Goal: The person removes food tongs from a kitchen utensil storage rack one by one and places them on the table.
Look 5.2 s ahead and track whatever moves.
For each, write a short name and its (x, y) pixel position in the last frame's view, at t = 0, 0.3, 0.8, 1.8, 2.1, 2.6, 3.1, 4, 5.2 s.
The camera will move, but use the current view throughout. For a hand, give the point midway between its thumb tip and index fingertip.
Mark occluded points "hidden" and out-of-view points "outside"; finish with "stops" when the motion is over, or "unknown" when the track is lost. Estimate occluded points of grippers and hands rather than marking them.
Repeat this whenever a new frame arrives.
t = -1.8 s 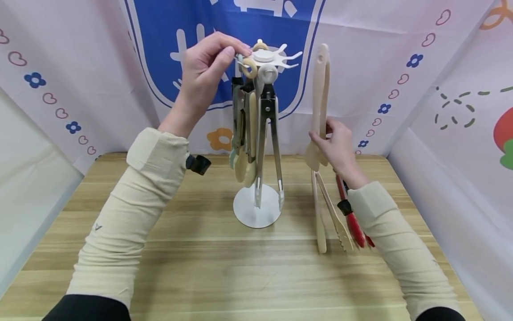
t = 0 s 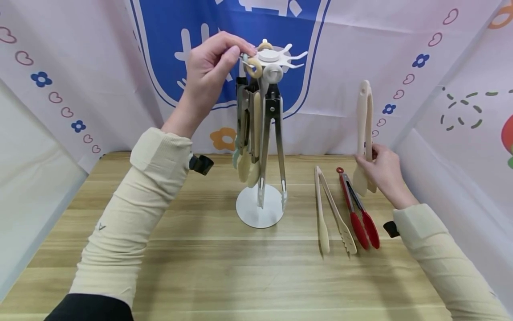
beige plastic tongs: (365, 137) (370, 144) (380, 156) (389, 180) (388, 187) (388, 195) (387, 200) (384, 204) (381, 205)
right hand: (354, 155) (360, 159) (371, 168) (378, 190) (378, 196) (379, 204) (381, 209) (379, 211) (377, 211)

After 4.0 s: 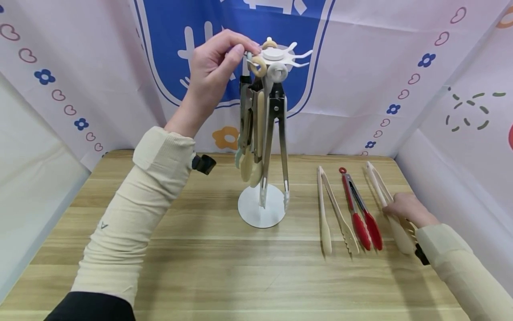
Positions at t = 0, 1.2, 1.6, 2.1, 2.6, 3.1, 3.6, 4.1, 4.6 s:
right hand: (382, 212) (380, 212) (377, 186) (358, 158) (340, 141) (330, 122) (323, 99) (320, 69) (312, 44)

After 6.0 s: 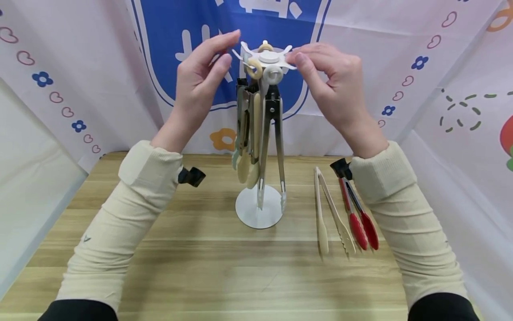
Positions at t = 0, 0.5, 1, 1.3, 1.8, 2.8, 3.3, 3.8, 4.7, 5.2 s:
steel tongs with teal tips: (239, 122) (239, 122) (239, 122) (239, 122) (241, 121) (240, 122) (236, 118) (232, 112) (214, 123) (211, 136)
left hand: (226, 52) (218, 94) (227, 116) (229, 122) (233, 128) (231, 133) (229, 129) (225, 125) (209, 135) (203, 147)

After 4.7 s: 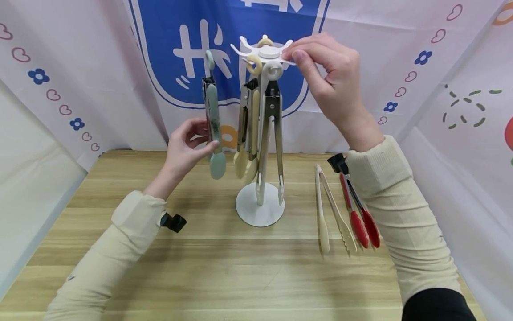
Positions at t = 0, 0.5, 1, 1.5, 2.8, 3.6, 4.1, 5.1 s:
steel tongs with teal tips: (212, 120) (210, 134) (203, 150) (199, 167) (198, 198) (201, 201) (202, 203) (207, 218)
left hand: (208, 133) (202, 145) (195, 155) (189, 169) (193, 197) (196, 200) (197, 201) (209, 162)

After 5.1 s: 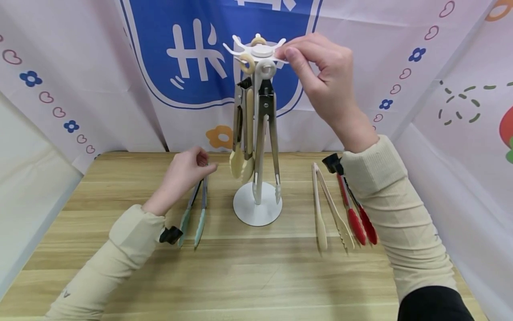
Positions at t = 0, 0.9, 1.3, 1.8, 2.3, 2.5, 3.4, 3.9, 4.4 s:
steel tongs with cream-yellow tips: (244, 124) (244, 124) (244, 124) (244, 124) (244, 124) (242, 124) (231, 117) (215, 122) (198, 131)
left hand: (205, 163) (228, 145) (235, 142) (235, 142) (235, 142) (234, 142) (225, 139) (209, 142) (193, 146)

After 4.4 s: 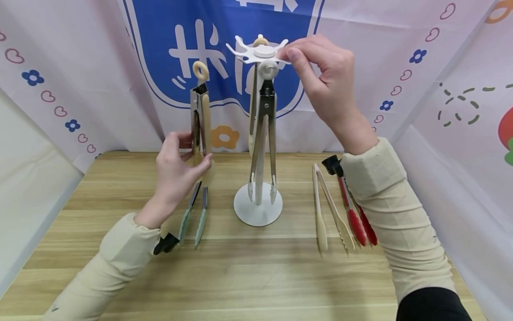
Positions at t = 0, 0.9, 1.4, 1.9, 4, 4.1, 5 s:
steel tongs with cream-yellow tips: (200, 130) (177, 142) (170, 154) (167, 169) (170, 204) stops
left hand: (194, 146) (172, 155) (164, 164) (160, 173) (167, 203) stops

